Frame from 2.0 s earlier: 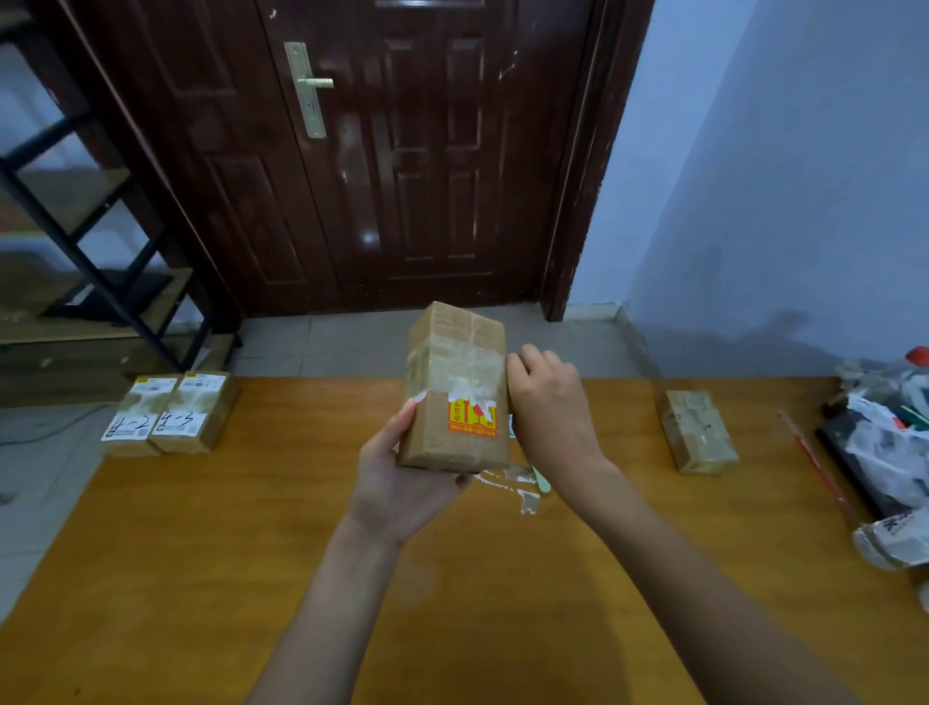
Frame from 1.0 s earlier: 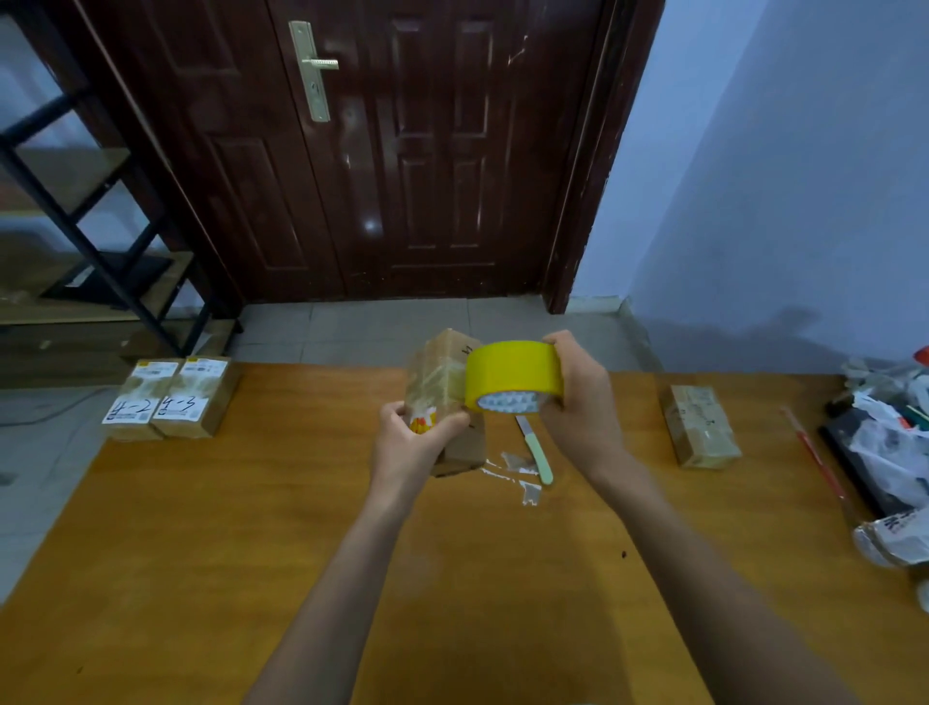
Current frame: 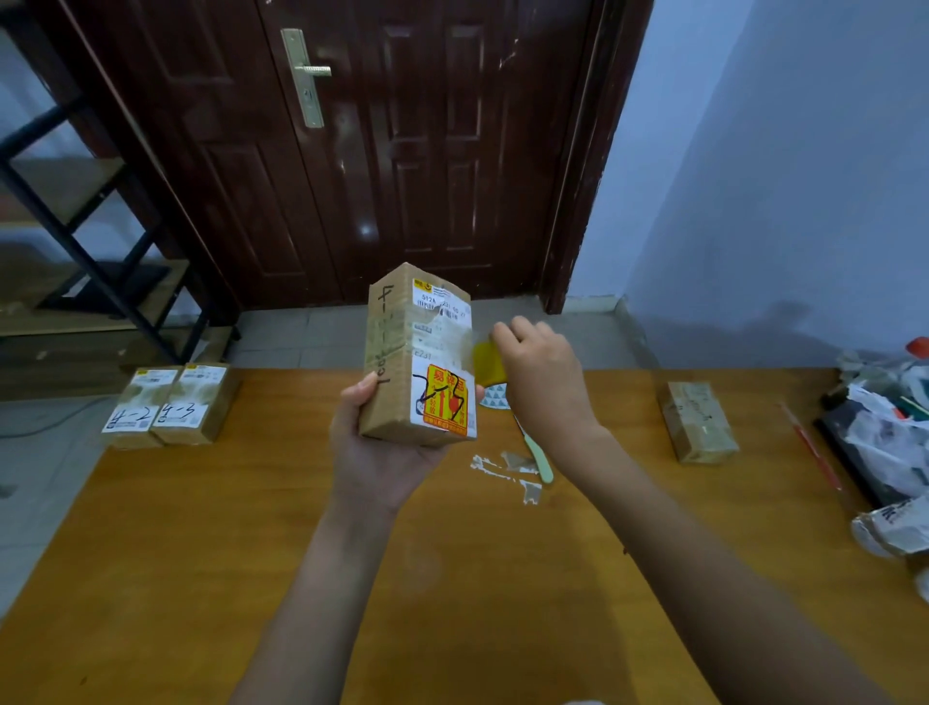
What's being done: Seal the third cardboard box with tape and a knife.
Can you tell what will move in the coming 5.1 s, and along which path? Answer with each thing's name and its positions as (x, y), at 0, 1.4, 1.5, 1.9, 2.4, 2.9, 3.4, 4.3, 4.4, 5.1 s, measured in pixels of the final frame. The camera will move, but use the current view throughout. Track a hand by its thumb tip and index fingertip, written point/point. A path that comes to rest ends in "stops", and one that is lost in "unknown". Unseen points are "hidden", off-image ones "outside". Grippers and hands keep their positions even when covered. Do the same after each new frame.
cardboard box with yellow and red stickers: (420, 356) (432, 398) (401, 377) (404, 361) (417, 356) (423, 368) (456, 501) (469, 555) (468, 562) (431, 546)
yellow tape roll: (491, 372) (496, 358) (528, 348) (530, 365) (511, 373) (511, 388) (510, 492) (516, 534) (513, 532) (581, 509)
left hand: (391, 371)/(441, 346) (452, 411)/(433, 408) (423, 390)/(423, 390) (398, 376)/(417, 364) (385, 375)/(428, 354) (392, 390)/(435, 368) (453, 490)/(459, 502) (456, 495)/(442, 494) (464, 489)/(453, 500) (423, 482)/(414, 497)
right hand: (535, 365)/(508, 350) (529, 365)/(522, 343) (560, 353)/(546, 328) (560, 357)/(538, 329) (550, 362)/(516, 336) (552, 377)/(520, 357) (543, 486)/(519, 468) (544, 554)/(530, 515) (544, 555)/(528, 517) (624, 526)/(603, 507)

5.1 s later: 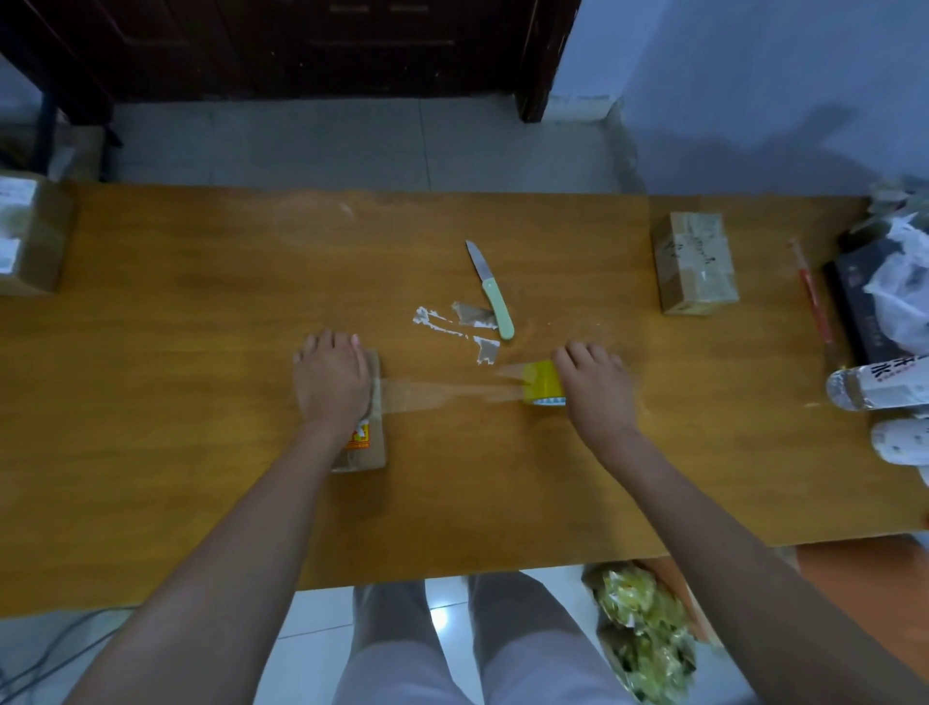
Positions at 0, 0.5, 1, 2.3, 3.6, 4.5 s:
cardboard box with yellow and red stickers: (364, 414) (365, 415) (367, 416) (365, 416) (366, 415) (338, 409)
knife with pale green handle: (491, 289) (491, 289) (485, 278) (399, 421) (402, 414) (424, 325)
left hand: (350, 342)/(341, 360) (349, 345)/(341, 363) (348, 345)/(342, 363) (351, 342)/(346, 359) (349, 340)/(345, 357) (300, 336)/(315, 361)
right hand: (592, 390)/(571, 370) (575, 407)/(563, 361) (502, 304)/(509, 292) (391, 448)/(401, 450) (396, 448)/(407, 446) (415, 352)/(425, 354)

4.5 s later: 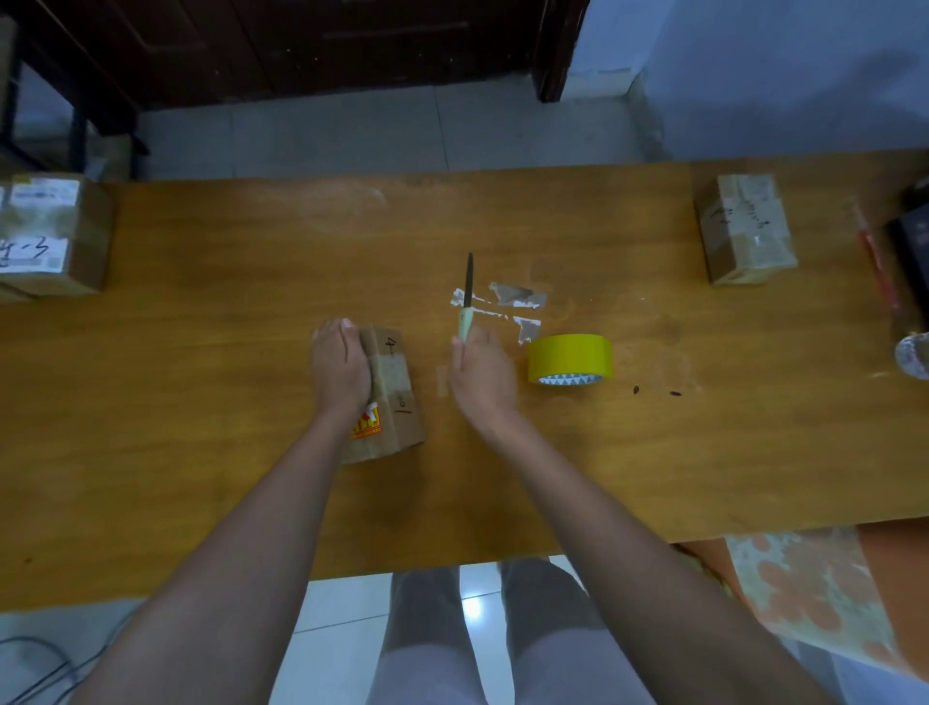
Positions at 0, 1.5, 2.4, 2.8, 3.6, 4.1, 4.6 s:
cardboard box with yellow and red stickers: (382, 394) (377, 392) (477, 317) (475, 336) (464, 337) (454, 331) (459, 329)
knife with pale green handle: (466, 305) (476, 289) hidden hidden hidden hidden hidden
left hand: (341, 321)/(357, 346) (333, 325)/(352, 348) (476, 300)/(450, 294) (447, 298)/(442, 312) (423, 295)/(431, 303) (367, 280)/(457, 283) (396, 291)/(428, 292)
right hand: (458, 333)/(467, 335) (397, 357)/(389, 380) (472, 292)/(486, 299) (510, 289)/(493, 324) (511, 282)/(483, 306) (513, 261)/(446, 288) (524, 272)/(470, 307)

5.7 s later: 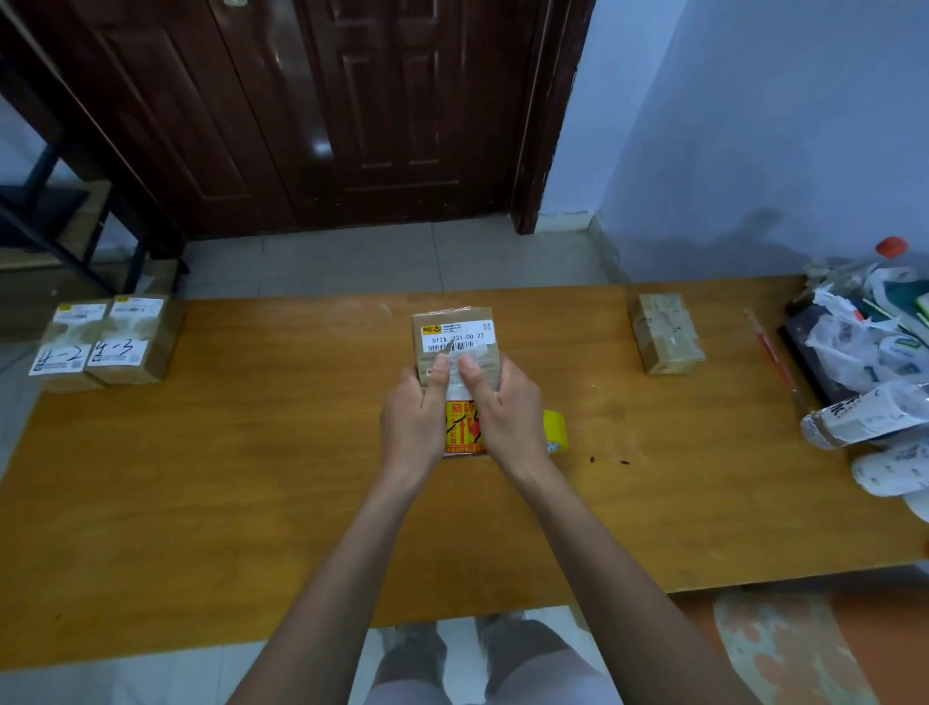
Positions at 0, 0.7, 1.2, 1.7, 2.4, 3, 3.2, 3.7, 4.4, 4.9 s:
cardboard box with yellow and red stickers: (459, 378) (462, 376) (469, 379) (478, 379) (514, 378) (401, 372) (288, 403) outside (39, 325) (153, 317)
left hand: (441, 353)/(452, 373) (409, 351)/(468, 362) (422, 360)/(437, 363) (475, 350)/(461, 371) (501, 358)/(497, 366) (381, 388)/(370, 379) (254, 425)/(253, 410) outside outside/(3, 332) (27, 347)/(26, 349)
right hand: (467, 355)/(463, 363) (496, 340)/(462, 361) (509, 346)/(471, 363) (476, 366)/(485, 369) (541, 355)/(519, 362) (420, 366)/(426, 348) (301, 398)/(316, 378) outside/(45, 449) (58, 321)/(108, 312) (166, 318)/(195, 311)

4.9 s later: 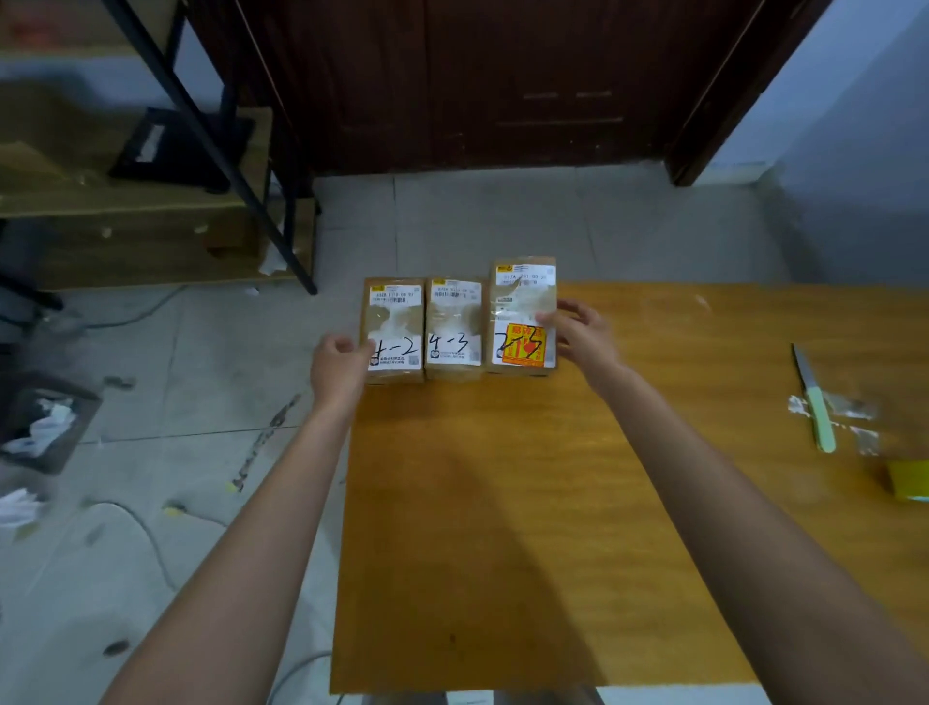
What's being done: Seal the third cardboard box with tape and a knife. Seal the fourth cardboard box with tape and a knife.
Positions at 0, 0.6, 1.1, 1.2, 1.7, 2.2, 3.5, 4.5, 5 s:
left hand: (367, 339)/(351, 338) (375, 334)/(367, 331) (370, 288)/(346, 280) (372, 273)/(350, 265) (500, 356)/(478, 335) (673, 533)/(666, 517) outside (906, 381)/(902, 382) outside/(914, 400)
right hand: (535, 319)/(547, 308) (527, 330)/(532, 325) (553, 298)/(564, 292) (569, 295)/(578, 288) (706, 395)/(710, 371) (928, 633)/outside outside outside outside

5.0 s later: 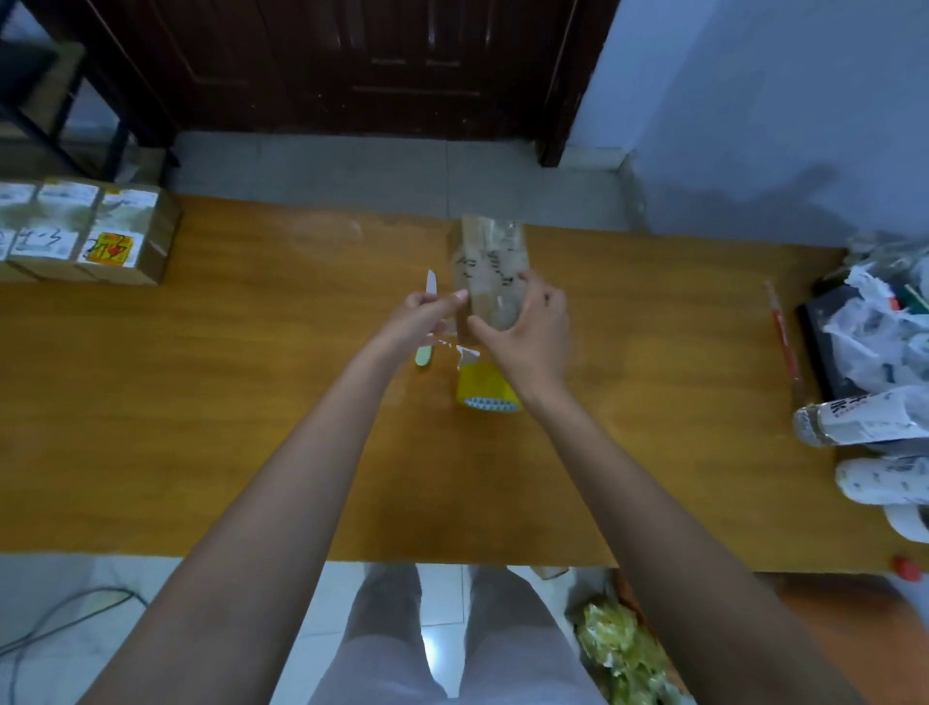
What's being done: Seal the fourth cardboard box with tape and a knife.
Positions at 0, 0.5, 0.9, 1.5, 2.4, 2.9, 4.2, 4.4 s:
yellow tape roll: (489, 387) (489, 387) (489, 387) (470, 392) (442, 402) (453, 394) (546, 326) (523, 323)
knife with pale green handle: (428, 317) (428, 317) (428, 317) (428, 317) (377, 310) stops
small cardboard box with black print: (491, 276) (462, 282) (466, 316) stops
left hand: (462, 294)/(451, 305) (443, 302)/(441, 302) (447, 326)/(444, 332) (374, 390)/(397, 373) (376, 351)/(361, 344) (399, 397)/(426, 375) (429, 301)/(429, 302) (421, 311)/(419, 311)
right hand: (473, 317)/(520, 274) (463, 301)/(504, 285) (471, 352)/(491, 372) (449, 377)/(485, 389) (425, 385)/(465, 404) (433, 374)/(472, 392) (559, 294)/(549, 304) (541, 293)/(525, 298)

